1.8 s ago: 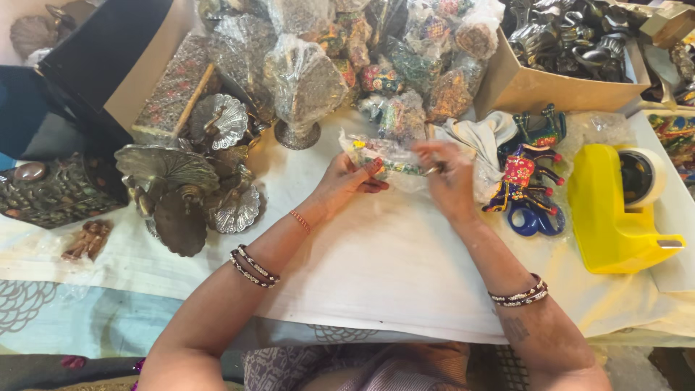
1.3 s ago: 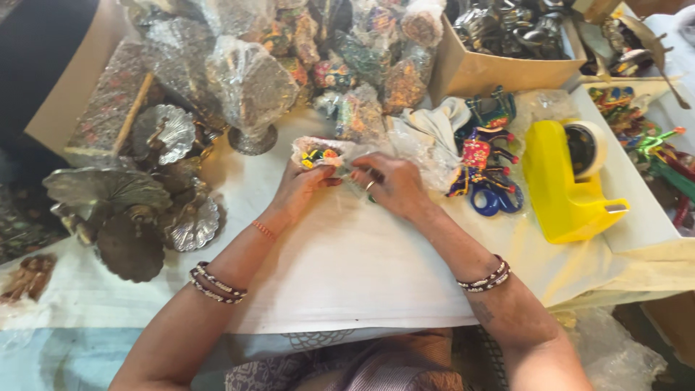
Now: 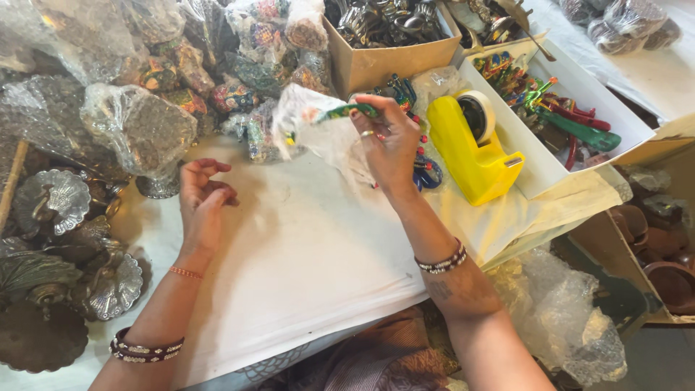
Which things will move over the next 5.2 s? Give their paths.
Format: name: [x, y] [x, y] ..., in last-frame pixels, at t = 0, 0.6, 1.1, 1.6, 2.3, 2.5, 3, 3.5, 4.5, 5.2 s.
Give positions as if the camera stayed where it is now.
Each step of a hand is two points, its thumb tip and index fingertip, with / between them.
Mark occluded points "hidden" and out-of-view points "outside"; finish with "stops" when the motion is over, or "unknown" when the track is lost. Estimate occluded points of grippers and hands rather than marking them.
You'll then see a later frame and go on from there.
green painted peacock figurine: [345, 111] [422, 102] [571, 126] stops
bubble wrap sheet: [308, 124] [287, 162] [292, 169] [292, 169] [307, 193] [295, 195] [291, 201] [283, 197] stops
left hand: [224, 188]/[212, 158] [248, 191]/[255, 188] [263, 192]/[243, 159] [285, 214]/[279, 191] [293, 218]/[290, 212] [287, 213]/[283, 208] [300, 232]/[300, 218] [303, 229]/[301, 211] [298, 225]/[297, 206] [299, 223]/[298, 204]
right hand: [355, 116]/[357, 103] [446, 116]/[456, 105] [602, 103]/[607, 99] [643, 246]/[635, 246] [556, 214]/[557, 212] [398, 236]/[403, 205] [388, 197]/[378, 171] [514, 118]/[520, 88] [547, 87]/[539, 81] [514, 91]/[528, 70]

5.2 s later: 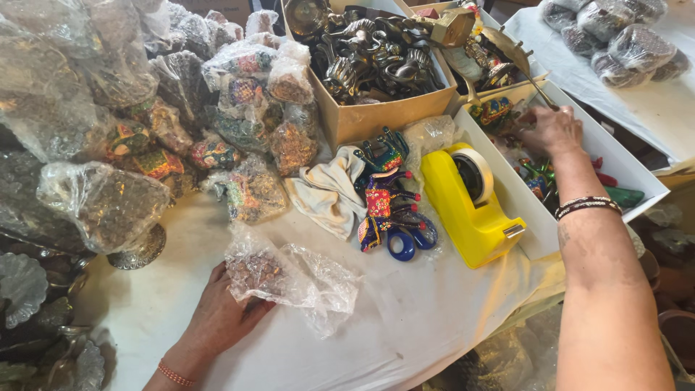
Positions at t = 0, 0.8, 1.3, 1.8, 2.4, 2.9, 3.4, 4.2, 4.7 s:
bubble wrap sheet: [258, 268] [261, 264] [260, 264] [267, 264] [178, 266] [196, 260] [229, 290] [222, 312] [222, 312]
clear plastic bag: [327, 291] [327, 291] [327, 291] [327, 291] [327, 291] [327, 291] [327, 291] [327, 291] [339, 309]
small yellow elephant figurine: hidden hidden [521, 138] [558, 120] [313, 221] [281, 232] [252, 257] [241, 291] [212, 277]
left hand: [275, 300]/[275, 278] [275, 301]/[276, 281] [273, 300]/[272, 285] [277, 296]/[280, 280] [197, 289]/[202, 275] [237, 299]/[224, 274] [263, 315]/[254, 286] [251, 312]/[233, 270] [218, 295]/[199, 260]
right hand: [513, 138]/[528, 116] [527, 129]/[523, 119] [522, 117]/[534, 121] [579, 114]/[582, 118] [323, 207]/[321, 207] [286, 253]/[282, 222] [269, 255]/[256, 236] [269, 299]/[250, 273] [325, 310]/[298, 280]

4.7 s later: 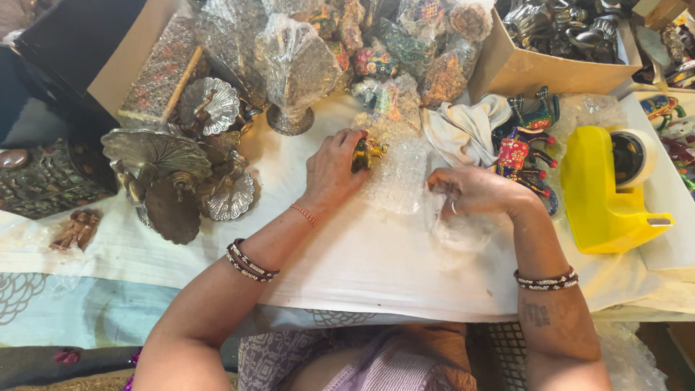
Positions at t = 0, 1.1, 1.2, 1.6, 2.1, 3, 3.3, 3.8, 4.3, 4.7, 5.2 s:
bubble wrap sheet: [394, 174] [416, 125] [411, 130] [396, 148] [396, 146] [389, 143] [389, 143] [389, 143] [392, 145] [385, 140] [384, 144]
clear plastic bag: [458, 225] hidden hidden hidden [439, 159] [466, 113] [473, 103] stops
small yellow elephant figurine: [367, 153] [341, 134] [356, 141] [388, 161] [375, 152] [376, 158] [375, 155] [365, 135] [380, 142] [387, 174] [388, 176]
left hand: [365, 171]/[363, 134] [344, 146]/[320, 113] [359, 154]/[341, 119] [385, 171]/[388, 142] [372, 164]/[371, 138] [371, 171]/[375, 143] [370, 164]/[373, 132] [363, 148]/[356, 112] [378, 157]/[374, 120] [391, 195]/[390, 136] [362, 155]/[341, 147]
right hand: [449, 219]/[430, 187] [440, 146]/[427, 146] [437, 144]/[423, 141] [417, 165]/[416, 134] [434, 183]/[441, 133] [451, 127]/[456, 121] [431, 124]/[436, 110] [407, 168]/[427, 146] [400, 171]/[398, 160] [384, 189]/[401, 130] [382, 204]/[381, 157]

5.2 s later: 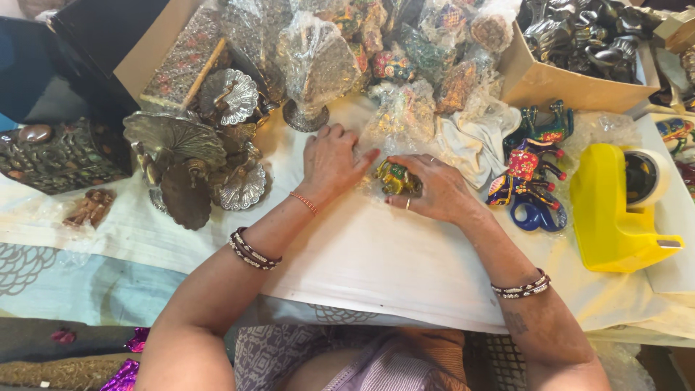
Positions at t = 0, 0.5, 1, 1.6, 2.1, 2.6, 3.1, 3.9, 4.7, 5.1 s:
bubble wrap sheet: [395, 147] [378, 154] [388, 165] [384, 167] [395, 169] [387, 175] [396, 162] [403, 169] [397, 173] [394, 176]
small yellow elephant figurine: [397, 178] [407, 168] [417, 153] [398, 167] [393, 171] [386, 181] [391, 174] stops
left hand: [373, 156]/[353, 146] [351, 132]/[341, 111] [393, 211]/[394, 189] [387, 232]/[397, 216] [393, 165]/[385, 158] [375, 136]/[354, 106] [386, 152]/[384, 145] [376, 176]/[384, 176] [385, 170]/[397, 155] [386, 175]/[407, 147]
right hand: [390, 205]/[392, 159] [405, 189]/[404, 150] [409, 176]/[415, 134] [401, 186]/[401, 138] [410, 174]/[395, 150] [403, 177]/[399, 154] [404, 178]/[420, 126] [429, 148]/[441, 142] [412, 166]/[402, 162] [404, 173]/[397, 162]

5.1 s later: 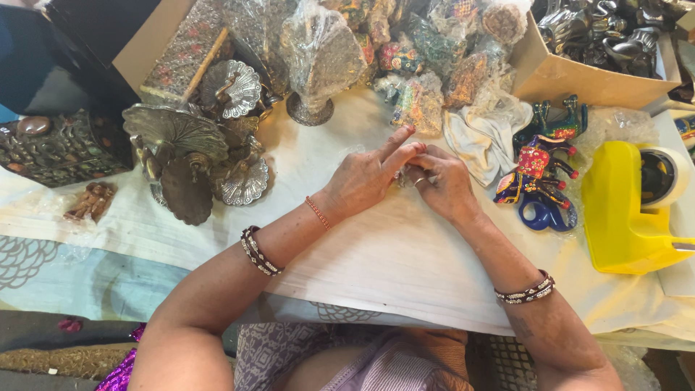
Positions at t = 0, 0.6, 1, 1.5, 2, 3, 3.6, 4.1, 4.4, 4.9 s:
bubble wrap sheet: [402, 174] [399, 176] [396, 167] [389, 132] [402, 150] [406, 149] [399, 147] [393, 144] [392, 140] [384, 141]
small yellow elephant figurine: [402, 172] [398, 170] [395, 169] [401, 143] [400, 156] [404, 155] [398, 149] [393, 146] [392, 141] [384, 142]
left hand: [394, 173]/[416, 144] [393, 169]/[426, 137] [383, 173]/[412, 125] [373, 128]/[377, 118] [387, 161]/[408, 144] [395, 178]/[402, 127] [400, 163]/[401, 138] [402, 156]/[394, 139] [400, 153]/[390, 138] [392, 147]/[391, 138]
right hand: [412, 171]/[406, 159] [403, 170]/[409, 141] [399, 174]/[396, 156] [407, 160]/[418, 126] [398, 165]/[399, 138] [403, 162]/[400, 143] [402, 168]/[400, 142] [414, 156]/[414, 151] [408, 164]/[407, 156] [390, 188]/[396, 160]

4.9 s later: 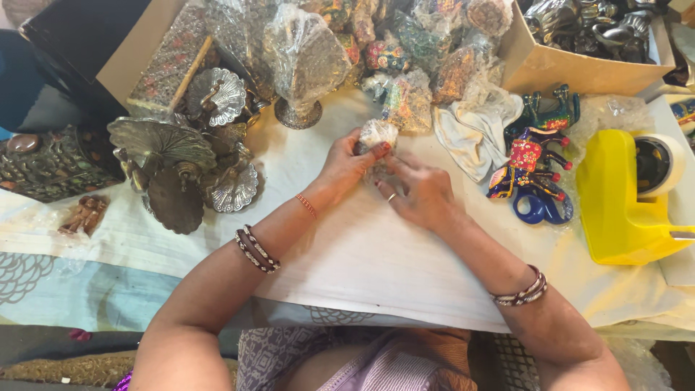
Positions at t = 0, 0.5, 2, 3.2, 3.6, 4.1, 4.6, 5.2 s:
strip of clear tape: hidden hidden [673, 196] [678, 254] [668, 248] hidden hidden [399, 153]
left hand: [385, 145]/[385, 136] [364, 128]/[374, 125] [394, 153]/[393, 128] [394, 154]/[392, 127] [394, 152]/[393, 126] [391, 152]/[391, 128] [394, 156]/[387, 134] [393, 154]/[386, 139]
right hand: [385, 186]/[390, 158] [447, 138]/[440, 117] [680, 200]/[681, 213] outside [669, 261]/[665, 267] [680, 292]/[674, 294] [456, 141]/[451, 145] [402, 150]/[400, 160]

